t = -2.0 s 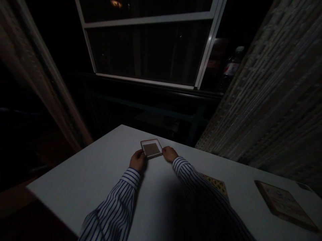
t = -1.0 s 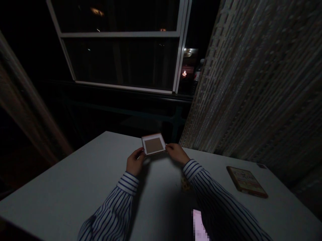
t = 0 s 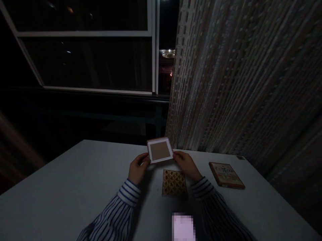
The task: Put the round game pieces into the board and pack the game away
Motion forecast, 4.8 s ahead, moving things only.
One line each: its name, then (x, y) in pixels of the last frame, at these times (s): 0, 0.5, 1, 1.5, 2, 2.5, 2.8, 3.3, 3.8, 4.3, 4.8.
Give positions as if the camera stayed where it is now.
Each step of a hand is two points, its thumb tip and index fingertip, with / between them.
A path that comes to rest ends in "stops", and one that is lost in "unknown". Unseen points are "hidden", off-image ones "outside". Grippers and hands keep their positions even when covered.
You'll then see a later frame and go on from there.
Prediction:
Chinese chess box lid: (160, 150) (168, 151) (170, 150) (170, 150) (170, 152) (169, 150) (168, 151) (170, 152) (170, 151) (169, 149) (169, 146)
left hand: (150, 158)/(148, 154) (159, 155)/(155, 152) (160, 149)/(159, 148) (160, 153)/(160, 150) (159, 153)/(161, 147) (157, 153)/(159, 147) (156, 153)/(158, 148) (159, 154)/(159, 147) (159, 154)/(160, 147) (160, 153)/(161, 146) (158, 150)/(159, 146)
right hand: (174, 155)/(171, 154) (181, 156)/(178, 155) (183, 157)/(180, 153) (182, 159)/(179, 153) (183, 159)/(180, 154) (182, 156)/(181, 147) (181, 156)/(178, 147) (184, 157)/(180, 148) stops

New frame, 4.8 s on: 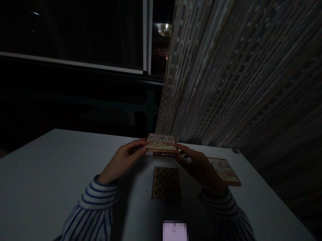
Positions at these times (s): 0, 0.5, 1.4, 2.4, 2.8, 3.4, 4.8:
Chinese chess box lid: (162, 143) (160, 143) (161, 143) (161, 142) (161, 144) (160, 149) (167, 164)
left hand: (146, 148)/(149, 143) (145, 145)/(147, 141) (146, 146)/(148, 140) (149, 152)/(149, 141) (149, 150)/(143, 137) (146, 150)/(144, 137) (151, 155)/(152, 142)
right hand: (178, 159)/(174, 145) (177, 161)/(173, 145) (176, 161)/(174, 145) (178, 156)/(175, 144) (179, 155)/(176, 144) (180, 156)/(176, 145) (185, 185)/(186, 162)

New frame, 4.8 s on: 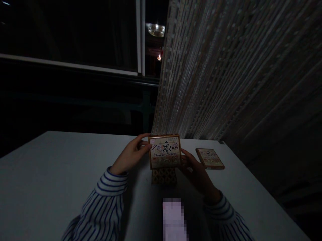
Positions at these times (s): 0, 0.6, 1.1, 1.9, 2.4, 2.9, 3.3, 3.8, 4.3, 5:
Chinese chess box lid: (165, 151) (175, 153) (170, 158) (167, 152) (166, 152) (165, 152) (164, 153) (165, 154) (165, 156) (166, 161)
left hand: (152, 144)/(152, 135) (162, 158)/(160, 143) (161, 172)/(160, 154) (157, 151)/(156, 148) (158, 150)/(157, 148) (156, 150)/(156, 149) (156, 150)/(156, 150) (156, 153)/(156, 152) (157, 154)/(156, 154) (157, 160)/(156, 156)
right hand: (180, 167)/(180, 149) (187, 168)/(187, 157) (184, 171)/(181, 160) (179, 152)/(177, 147) (178, 151)/(175, 147) (177, 152)/(174, 149) (176, 153)/(173, 149) (177, 154)/(174, 150) (177, 157)/(175, 152) (177, 162)/(174, 156)

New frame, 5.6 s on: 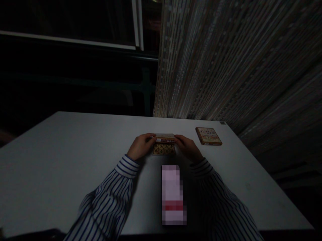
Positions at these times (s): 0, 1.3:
left hand: (156, 138)/(157, 136) (156, 149)/(157, 144)
right hand: (176, 140)/(173, 136) (175, 149)/(172, 143)

